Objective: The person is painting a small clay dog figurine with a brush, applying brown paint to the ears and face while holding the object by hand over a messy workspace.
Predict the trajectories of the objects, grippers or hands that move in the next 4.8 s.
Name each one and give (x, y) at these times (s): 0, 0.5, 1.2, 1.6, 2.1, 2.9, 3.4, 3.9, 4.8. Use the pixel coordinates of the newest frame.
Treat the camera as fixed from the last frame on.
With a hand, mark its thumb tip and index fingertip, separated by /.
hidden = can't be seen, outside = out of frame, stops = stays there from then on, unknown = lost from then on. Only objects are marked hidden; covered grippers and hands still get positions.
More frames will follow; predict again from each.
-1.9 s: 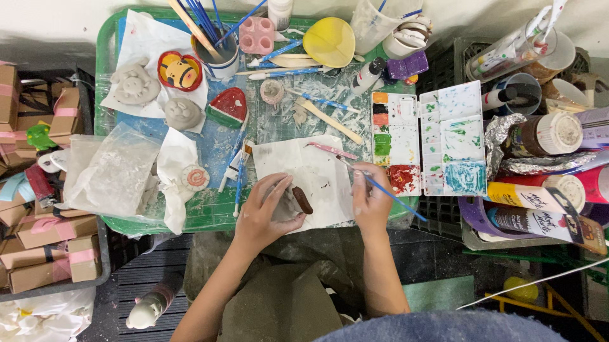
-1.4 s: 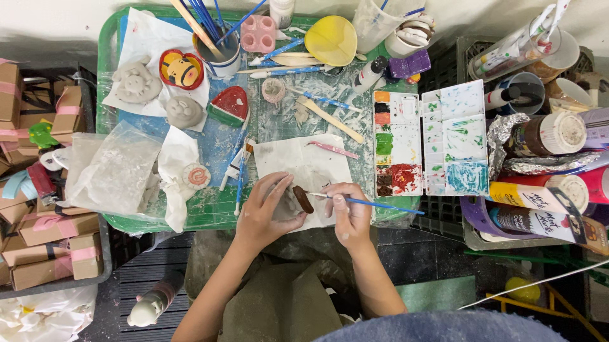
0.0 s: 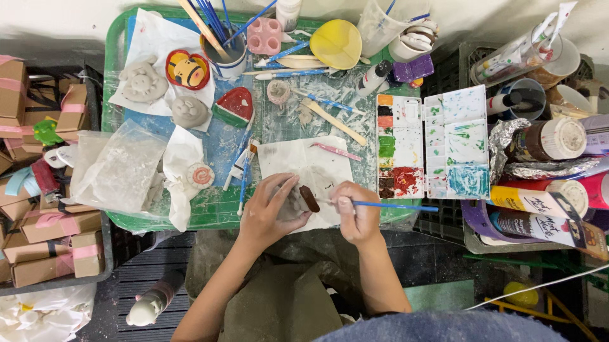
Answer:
gray and brown clay dog figurine: (299, 202) (299, 202) (299, 202) (297, 201) (273, 203) (297, 210) (299, 210) stops
blue-handled paintbrush: (375, 204) (353, 204) (367, 200) (374, 204) (373, 195) (365, 209) (378, 223) (382, 197) (380, 192)
left hand: (306, 212)/(296, 177) (304, 212)/(295, 177) (305, 211)/(296, 178) (305, 212)/(293, 177) (260, 218)/(280, 178) (289, 229)/(298, 191) (300, 235)/(302, 194) (305, 234)/(304, 194) (309, 237)/(308, 195)
right hand: (340, 192)/(334, 201) (317, 193)/(320, 194) (333, 191)/(327, 199) (351, 200)/(342, 208) (352, 189)/(351, 187) (331, 199)/(329, 196) (339, 210)/(331, 212) (363, 196)/(354, 202) (357, 191)/(347, 198)

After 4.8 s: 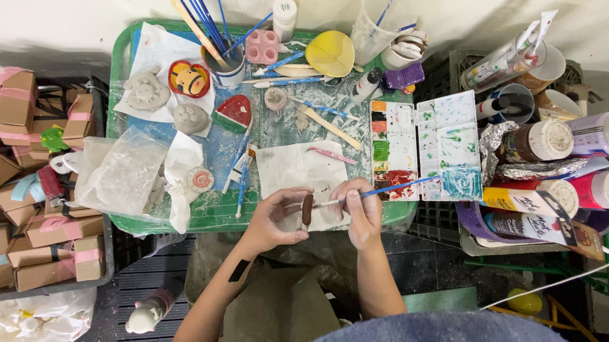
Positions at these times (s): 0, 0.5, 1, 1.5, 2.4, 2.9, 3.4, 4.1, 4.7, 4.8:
blue-handled paintbrush: (376, 192) (377, 216) (373, 210) (369, 200) (353, 182) (367, 190) (389, 224) (385, 219) (389, 218) (387, 222)
right hand: (353, 191)/(343, 198) (342, 209)/(334, 215) (348, 209)/(339, 214) (361, 196)/(350, 199) (339, 185)/(334, 196) (358, 189)/(346, 197) (359, 216)/(344, 221) (350, 213)/(339, 218) (356, 211)/(345, 216) (350, 211)/(343, 217)

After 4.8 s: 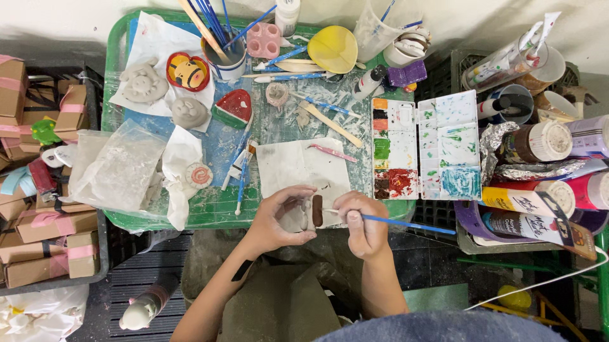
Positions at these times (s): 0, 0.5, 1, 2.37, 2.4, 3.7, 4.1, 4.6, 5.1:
blue-handled paintbrush: (388, 221) (387, 235) (388, 245) (390, 240) (388, 239) (438, 213) (412, 235) (387, 229) (382, 232)
right hand: (351, 210)/(344, 216) (350, 225)/(345, 231) (353, 228)/(346, 229) (359, 229)/(347, 230) (357, 231)/(345, 232) (408, 201)/(408, 200) (384, 217)/(378, 215) (354, 218)/(345, 218) (353, 222)/(344, 223)

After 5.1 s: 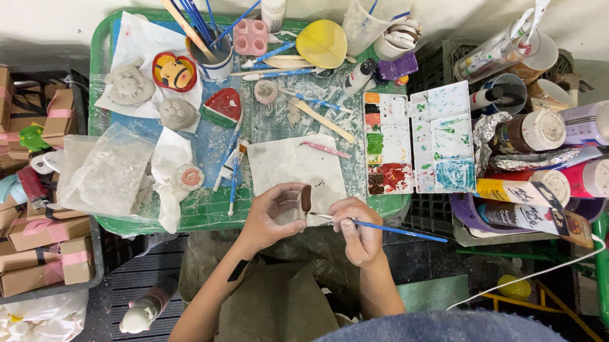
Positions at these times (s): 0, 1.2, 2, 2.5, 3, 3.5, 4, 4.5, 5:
blue-handled paintbrush: (377, 226) (355, 197) (361, 205) (366, 208) (386, 217) (431, 205) (430, 207) (348, 198) (352, 194)
left hand: (305, 224)/(302, 187) (279, 206)/(297, 191) (283, 210)/(301, 190) (285, 209)/(302, 189) (288, 205)/(302, 186) (276, 200)/(299, 182) stops
right hand: (348, 217)/(339, 218) (330, 191)/(329, 189) (333, 198)/(333, 195) (340, 195)/(341, 192) (359, 202)/(357, 200) (408, 191)/(401, 192) (406, 191)/(401, 190) (327, 193)/(325, 190) (331, 188)/(328, 186)

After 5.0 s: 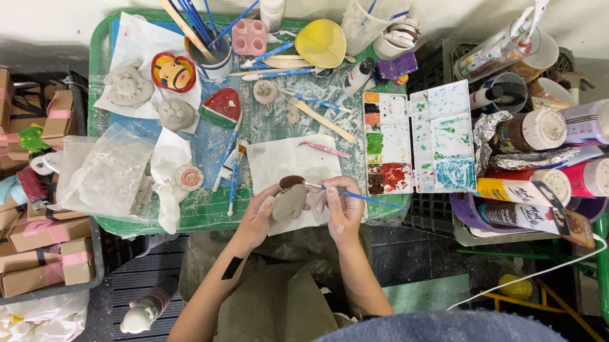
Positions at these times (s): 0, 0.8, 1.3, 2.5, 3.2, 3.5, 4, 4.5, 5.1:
blue-handled paintbrush: (351, 195) (350, 196) (358, 210) (354, 207) (356, 212) (354, 202) (356, 198) stops
right hand: (330, 188)/(327, 186) (328, 190)/(325, 186) (334, 196)/(332, 192) (331, 197)/(326, 194) (334, 202)/(330, 199) (335, 196)/(331, 195) (339, 191)/(333, 191) (337, 188)/(331, 189) (335, 189)/(329, 189)

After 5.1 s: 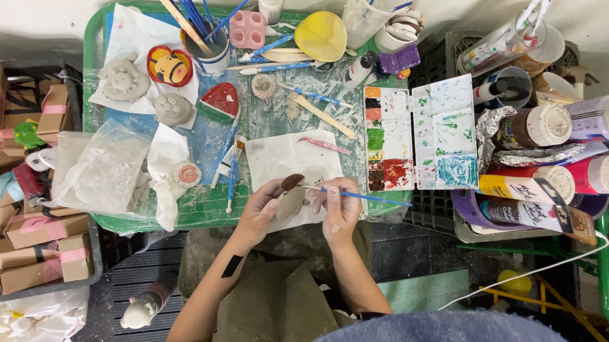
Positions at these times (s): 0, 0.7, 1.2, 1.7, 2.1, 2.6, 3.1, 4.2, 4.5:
blue-handled paintbrush: (354, 195) (360, 191) (360, 190) (356, 193) (356, 206) (352, 211) (350, 207) (356, 203) (354, 201)
right hand: (334, 187)/(328, 187) (342, 183)/(337, 182) (345, 182)/(338, 183) (338, 186)/(333, 185) (337, 197)/(332, 195) (331, 201)/(326, 197) (329, 199)/(323, 197) (338, 194)/(330, 193) (334, 193)/(327, 191)

